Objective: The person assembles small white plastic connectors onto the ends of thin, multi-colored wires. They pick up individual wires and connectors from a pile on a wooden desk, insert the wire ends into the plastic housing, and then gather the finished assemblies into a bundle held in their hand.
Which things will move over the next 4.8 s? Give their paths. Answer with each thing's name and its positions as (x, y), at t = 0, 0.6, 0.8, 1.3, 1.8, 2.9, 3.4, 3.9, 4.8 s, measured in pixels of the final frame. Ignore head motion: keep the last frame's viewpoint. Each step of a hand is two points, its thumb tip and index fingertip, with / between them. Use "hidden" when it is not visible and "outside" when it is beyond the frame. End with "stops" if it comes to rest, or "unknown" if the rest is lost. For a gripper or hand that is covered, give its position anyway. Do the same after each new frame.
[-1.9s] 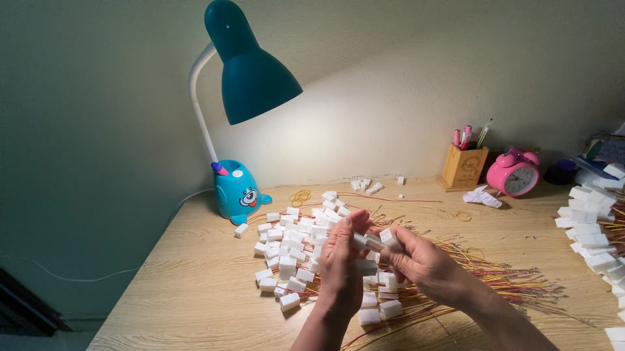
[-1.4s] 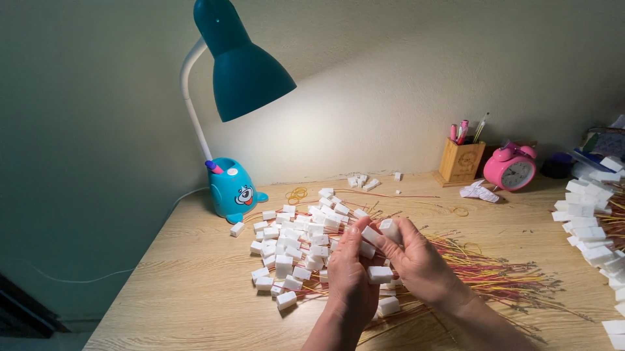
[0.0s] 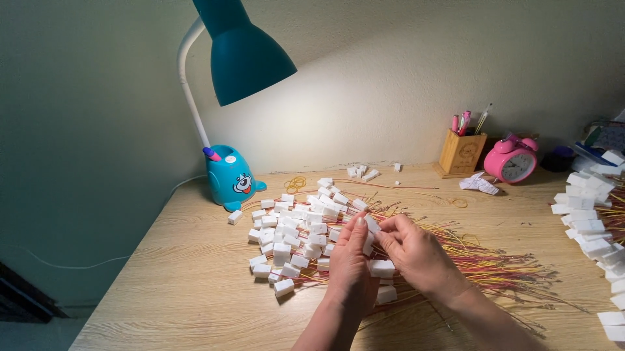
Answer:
bundle of wires with white connectors: (375, 246) (367, 243) (366, 236) (371, 227) (362, 230) (364, 238) (326, 239) (337, 237) (290, 224)
single wired white connector: hidden hidden hidden hidden (318, 332) (318, 332) (318, 332) (351, 294) (407, 227)
left hand: (363, 220)/(364, 212) (354, 224)/(352, 213) (351, 223)/(357, 208) (346, 217)/(354, 204) (372, 224)/(380, 207) (350, 220)/(369, 210) (279, 197)/(295, 207) (300, 195)/(316, 205) (249, 182)/(266, 188)
right hand: (377, 234)/(378, 232) (377, 263)/(375, 258) (376, 241)/(380, 247) (381, 231)/(385, 233) (379, 237)/(379, 244) (378, 247)/(377, 262) (399, 269)/(394, 287) (332, 349)/(340, 339) (425, 245)/(420, 240)

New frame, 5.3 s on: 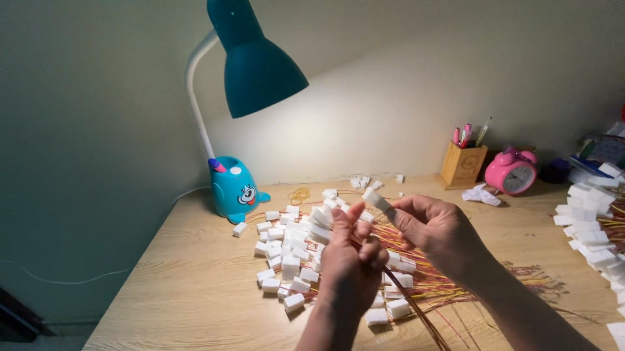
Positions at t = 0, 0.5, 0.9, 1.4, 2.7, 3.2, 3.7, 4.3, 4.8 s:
bundle of wires with white connectors: (356, 244) (345, 233) (332, 241) (308, 233) (327, 235) (377, 248) (353, 239) (352, 242) (352, 253)
pair of wired white connectors: hidden hidden hidden (397, 277) (378, 237) (425, 177) hidden hidden hidden
left hand: (333, 208)/(361, 205) (348, 212)/(372, 202) (307, 201)/(325, 200) (288, 194)/(303, 193) (306, 198)/(323, 197) (363, 224)/(381, 217) (356, 230)/(384, 230) (361, 232)/(384, 222) (311, 213)/(334, 220)
right hand: (386, 213)/(383, 216) (364, 218)/(362, 223) (427, 260)/(419, 257) (404, 295)/(408, 282) (393, 252)/(374, 249) (436, 200)/(421, 189) (365, 229)/(365, 235) (358, 236)/(349, 223) (423, 294)/(420, 290)

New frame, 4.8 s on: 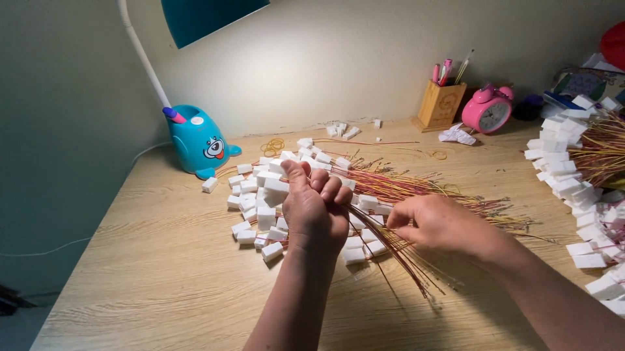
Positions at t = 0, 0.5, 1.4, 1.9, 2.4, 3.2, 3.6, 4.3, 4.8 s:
bundle of wires with white connectors: (327, 200) (303, 189) (311, 187) (289, 186) (296, 187) (300, 188) (348, 199) (367, 216) (353, 207)
small bunch of wired white connectors: hidden (372, 240) (377, 242) (382, 242) (361, 251) (380, 235) (435, 160) outside (363, 153)
left hand: (281, 161)/(307, 166) (279, 146)/(290, 155) (288, 146)/(299, 148) (268, 141)/(278, 144) (279, 143)/(289, 146) (287, 145)/(292, 148) (346, 165)/(356, 167) (365, 189)/(377, 190) (347, 187)/(363, 173)
right hand: (400, 234)/(396, 231) (383, 247)/(389, 245) (375, 262)/(379, 234) (384, 263)/(386, 234) (363, 263)/(356, 242) (376, 256)/(372, 223) (441, 178)/(434, 170) outside/(611, 57) (366, 166)/(352, 177)

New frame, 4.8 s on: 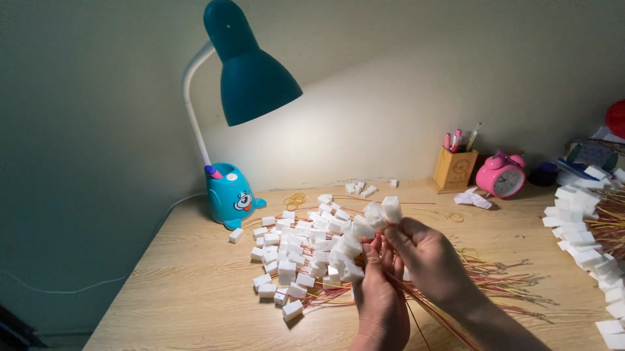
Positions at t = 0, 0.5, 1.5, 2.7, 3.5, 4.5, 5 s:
bundle of wires with white connectors: (371, 265) (359, 252) (383, 264) (325, 247) (303, 240) (310, 239) (310, 240)
small bunch of wired white connectors: hidden hidden hidden (411, 274) (411, 277) (399, 261) (413, 274)
left hand: (366, 245)/(381, 233) (363, 245)/(384, 240) (427, 266)/(415, 268) (303, 201)/(324, 204) (288, 194)/(309, 199) (295, 196)/(316, 198) (293, 196)/(316, 199)
right hand: (384, 228)/(371, 236) (357, 244)/(342, 248) (359, 248)/(348, 229) (486, 319)/(503, 328) (411, 282)/(416, 274) (397, 269)/(394, 258) (411, 289)/(410, 273)

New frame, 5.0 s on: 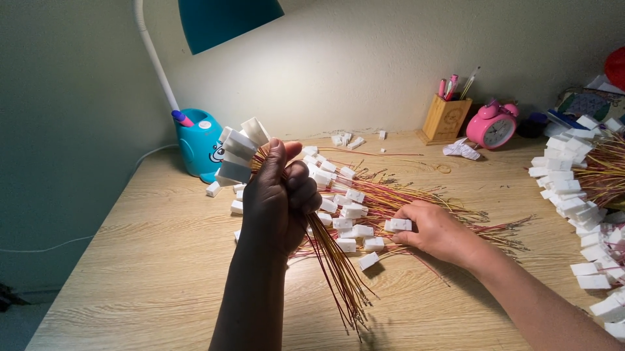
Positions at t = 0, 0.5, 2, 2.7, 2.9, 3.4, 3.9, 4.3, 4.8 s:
bundle of wires with white connectors: (293, 190) (290, 189) (290, 191) (289, 190) (300, 188) (358, 206) (349, 208) (354, 202) (359, 196)
small bunch of wired white connectors: (398, 225) (405, 205) (384, 235) (456, 188) (490, 128) (372, 148) hidden hidden hidden
left hand: (273, 141)/(300, 145) (273, 140)/(299, 145) (271, 140)/(296, 144) (271, 139)/(295, 145) (291, 143)/(313, 148) (352, 180)/(349, 160) (329, 212)/(335, 173) (341, 210)/(359, 190) (353, 178)/(372, 181)
right hand: (396, 239)/(396, 224) (407, 219)/(404, 205) (375, 242)/(369, 230) (453, 210)/(445, 193) (474, 148)/(476, 129) (354, 165)/(353, 166) (337, 172)/(342, 170) (333, 185)/(343, 131) (364, 167)/(353, 154)

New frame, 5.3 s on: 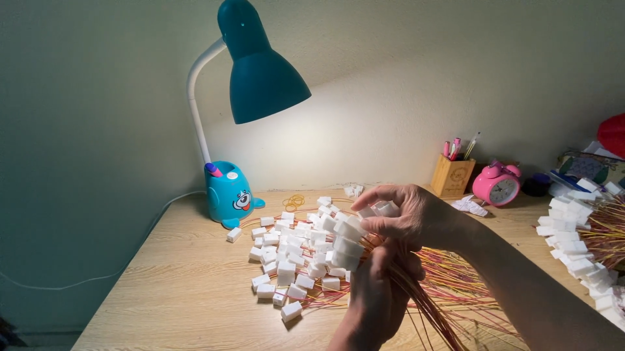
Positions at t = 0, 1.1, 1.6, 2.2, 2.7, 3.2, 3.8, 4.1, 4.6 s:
bundle of wires with white connectors: (381, 252) (384, 263) (371, 250) (321, 249) (323, 288) (324, 294) stops
few wired white connectors: hidden hidden hidden hidden (369, 250) (381, 238) (389, 224) (385, 236) (365, 263)
left hand: (410, 254)/(419, 258) (394, 230)/(391, 265) (366, 220)/(396, 225) (298, 201)/(329, 202) (285, 253)/(309, 247) (298, 263)/(319, 257) stops
right hand: (364, 225)/(356, 215) (342, 225)/(353, 228) (336, 204)/(336, 215) (382, 271)/(379, 274) (375, 279)/(378, 255) (397, 243)/(393, 246) (403, 230)/(401, 233) (401, 240)/(395, 248) (375, 268)/(376, 276)

